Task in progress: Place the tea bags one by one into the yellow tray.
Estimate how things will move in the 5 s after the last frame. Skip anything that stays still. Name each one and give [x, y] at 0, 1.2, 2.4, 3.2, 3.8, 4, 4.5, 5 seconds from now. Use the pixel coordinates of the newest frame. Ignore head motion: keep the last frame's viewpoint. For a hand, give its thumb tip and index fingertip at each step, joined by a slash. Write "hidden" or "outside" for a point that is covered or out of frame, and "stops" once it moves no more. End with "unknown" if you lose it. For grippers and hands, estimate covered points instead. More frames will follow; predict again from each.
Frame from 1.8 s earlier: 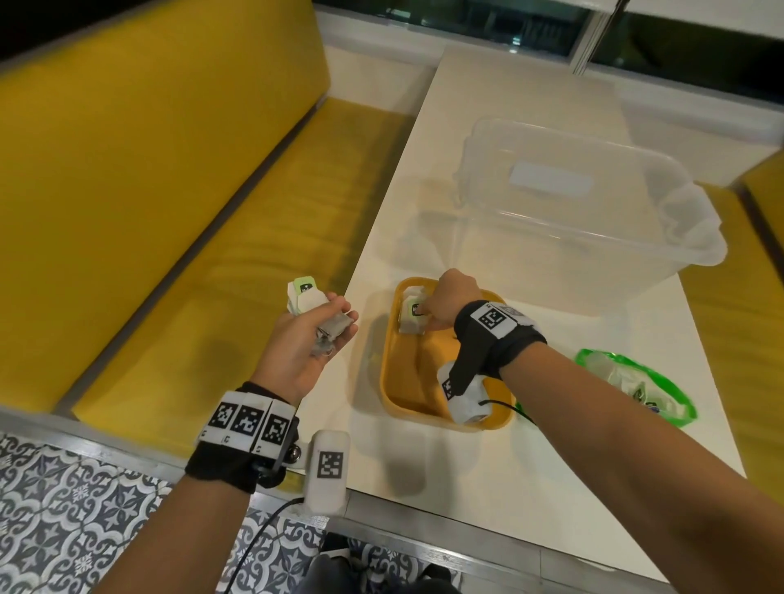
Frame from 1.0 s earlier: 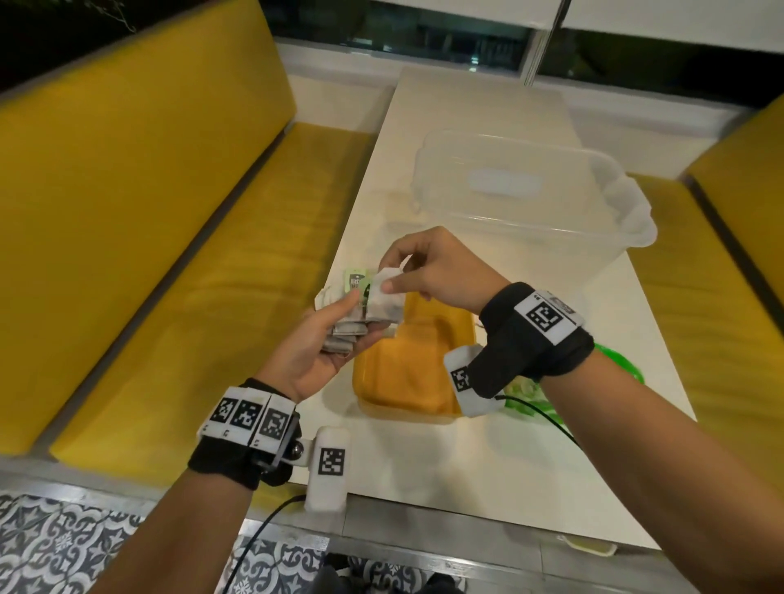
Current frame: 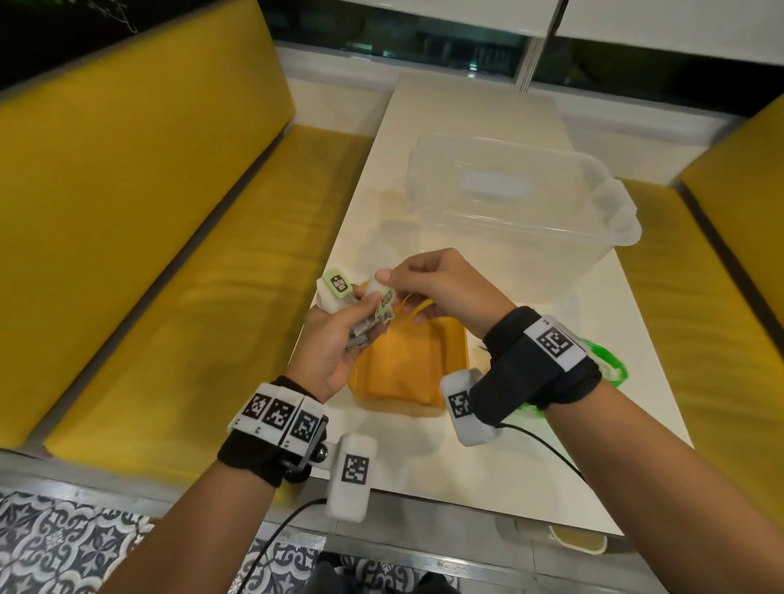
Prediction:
stack of white tea bags: [347, 303] [331, 297] [271, 306] [288, 312] [305, 332] [314, 338] [324, 349] [308, 334]
white tea bag with green tag: [381, 301] [373, 298] [379, 322] [380, 327] [377, 325] stops
left hand: [379, 294]/[368, 290] [372, 301]/[362, 293] [306, 299]/[292, 298] [322, 309]/[309, 308] [339, 335]/[328, 332] [345, 342]/[333, 335] [356, 353]/[347, 349] [342, 336]/[331, 331]
right hand: [381, 274]/[389, 292] [373, 291]/[385, 269] [383, 314]/[394, 309] [377, 333]/[393, 323] [374, 335]/[379, 325] [381, 330]/[384, 318] [379, 329]/[391, 331] [383, 327]/[389, 323]

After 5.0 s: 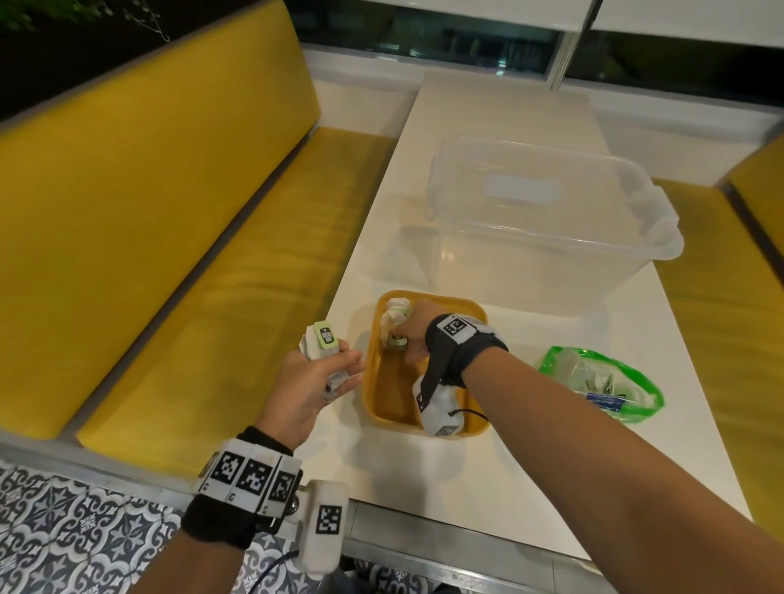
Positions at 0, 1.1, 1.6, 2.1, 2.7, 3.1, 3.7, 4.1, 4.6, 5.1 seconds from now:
stack of white tea bags: [322, 347] [361, 326] [365, 335] [317, 335] [266, 350] [276, 344] [333, 329] [356, 328] [306, 340] [293, 341]
white tea bag with green tag: hidden [379, 299] [393, 314] [406, 310] [390, 340] [392, 344] [393, 349] [393, 349] hidden hidden
white tea bag with green tag: hidden hidden hidden hidden hidden hidden [350, 313] [389, 318] [393, 343] [392, 353]
left hand: [356, 349]/[345, 344] [381, 314]/[394, 302] [382, 319]/[391, 315] [343, 316]/[348, 318] [287, 332]/[290, 329] [295, 327]/[299, 326] [347, 328]/[357, 313] [375, 323]/[376, 312] [323, 329]/[327, 326] [309, 330]/[311, 327]
right hand: [400, 339]/[406, 335] [382, 301]/[372, 276] [402, 293]/[403, 287] [407, 291]/[411, 286] [400, 316]/[392, 322] [400, 317]/[403, 318] [357, 290]/[349, 284] [381, 305]/[374, 291] [407, 333]/[400, 328] [400, 337]/[397, 333]

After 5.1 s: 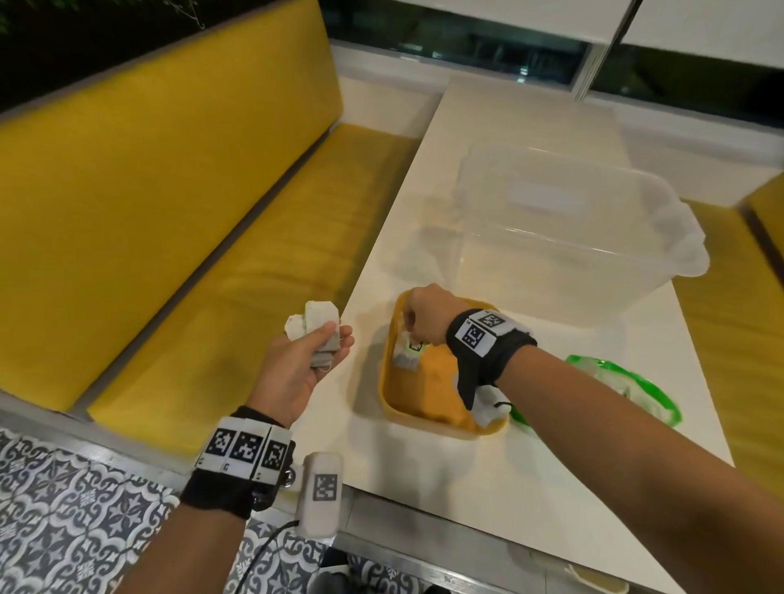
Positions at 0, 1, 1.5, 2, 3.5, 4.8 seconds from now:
stack of white tea bags: [316, 331] [361, 327] [318, 346] [323, 347] hidden hidden
white tea bag with green tag: hidden [388, 310] [412, 350] [404, 357] hidden hidden
white tea bag with green tag: hidden hidden hidden hidden [329, 345] [415, 374]
left hand: [332, 321]/[334, 318] [386, 313]/[387, 309] [331, 326]/[341, 327] [333, 350]/[340, 330] [337, 335]/[342, 332] [342, 338]/[339, 328]
right hand: [417, 335]/[415, 331] [393, 304]/[396, 297] [415, 342]/[417, 339] [412, 348]/[413, 343] [403, 357]/[403, 347] [418, 361]/[414, 358]

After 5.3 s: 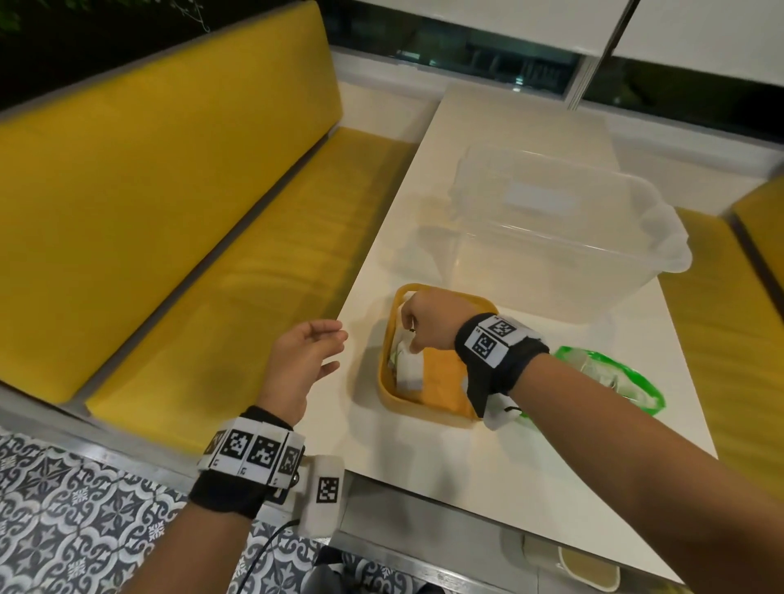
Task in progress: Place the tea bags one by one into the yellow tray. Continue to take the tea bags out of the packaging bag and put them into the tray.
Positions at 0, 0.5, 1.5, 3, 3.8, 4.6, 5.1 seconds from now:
green and clear packaging bag: [609, 382] [609, 382] [609, 382] [602, 406] [589, 405] [624, 415] [608, 421]
bunch of white tea bags: hidden hidden hidden hidden [578, 382] [688, 356] [662, 352]
left hand: [341, 334]/[340, 325] [338, 331]/[337, 324] [337, 339]/[343, 333] [555, 384]/[581, 362] [576, 393]/[568, 358] [606, 383]/[583, 335] [630, 311]/[677, 352]
right hand: [409, 349]/[410, 332] [405, 355]/[408, 348] [428, 322]/[427, 323] [643, 407]/[616, 403] [596, 394]/[585, 384] [675, 351]/[685, 340] [670, 334]/[664, 316]

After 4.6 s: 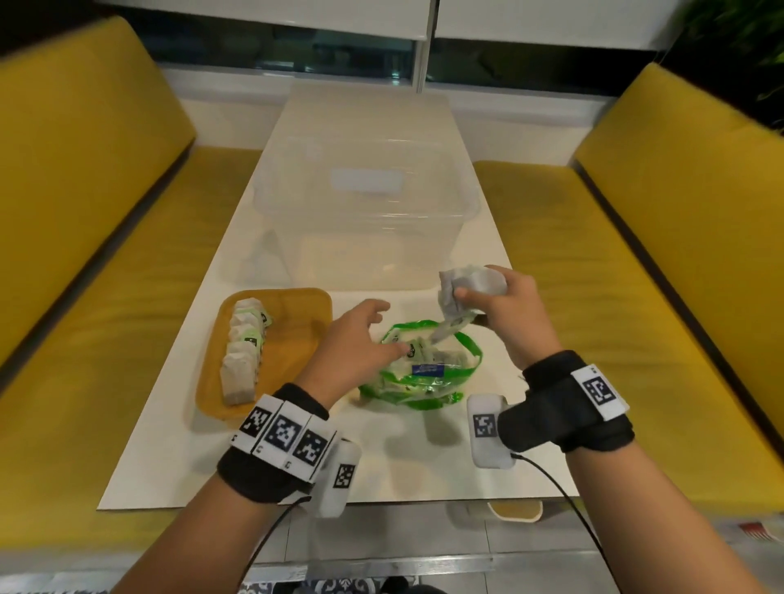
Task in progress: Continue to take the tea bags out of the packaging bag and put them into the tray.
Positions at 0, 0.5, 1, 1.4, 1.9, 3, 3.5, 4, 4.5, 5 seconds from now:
green and clear packaging bag: [423, 365] [399, 376] stops
bunch of white tea bags: [467, 295] [420, 299] [342, 336] [312, 353] [296, 364] [282, 354] [276, 393] [310, 343] [278, 349] [275, 359]
left hand: [410, 340]/[391, 301] [382, 268]/[440, 295] [329, 307]/[367, 318] [303, 316]/[336, 328] [290, 314]/[328, 328] [264, 317]/[307, 326] [261, 321]/[319, 344] [288, 375]/[309, 350] [261, 350]/[266, 331] [260, 345]/[286, 337]
right hand: [457, 294]/[460, 282] [415, 281]/[413, 265] [367, 307]/[356, 303] [334, 330]/[333, 318] [315, 343]/[314, 336] [293, 335]/[289, 323] [280, 386]/[277, 380] [319, 334]/[320, 326] [280, 347]/[280, 338] [295, 352]/[292, 343]

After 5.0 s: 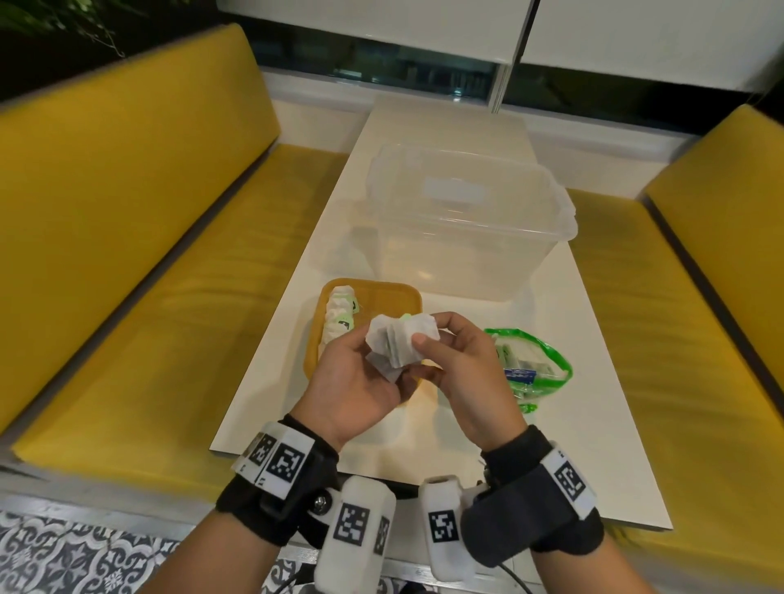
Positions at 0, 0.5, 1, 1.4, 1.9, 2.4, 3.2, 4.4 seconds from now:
bunch of white tea bags: [399, 339] [415, 328] [415, 313] [413, 306] [348, 315] [398, 357] [379, 351] [318, 326]
white tea bag with green tag: hidden hidden hidden hidden [417, 330] [405, 348] [422, 344] [401, 338]
left hand: [392, 324]/[411, 321] [382, 316]/[414, 333] [397, 284]/[415, 280] [414, 288]/[418, 275] [335, 289]/[355, 276] [401, 317]/[433, 327] [398, 346]/[409, 330] [341, 313]/[350, 310]
right hand: [418, 335]/[413, 327] [440, 319]/[436, 302] [427, 316]/[433, 308] [426, 318]/[413, 301] [427, 328]/[427, 324] [408, 337]/[404, 331] [438, 323]/[429, 308] [400, 315]/[395, 320]

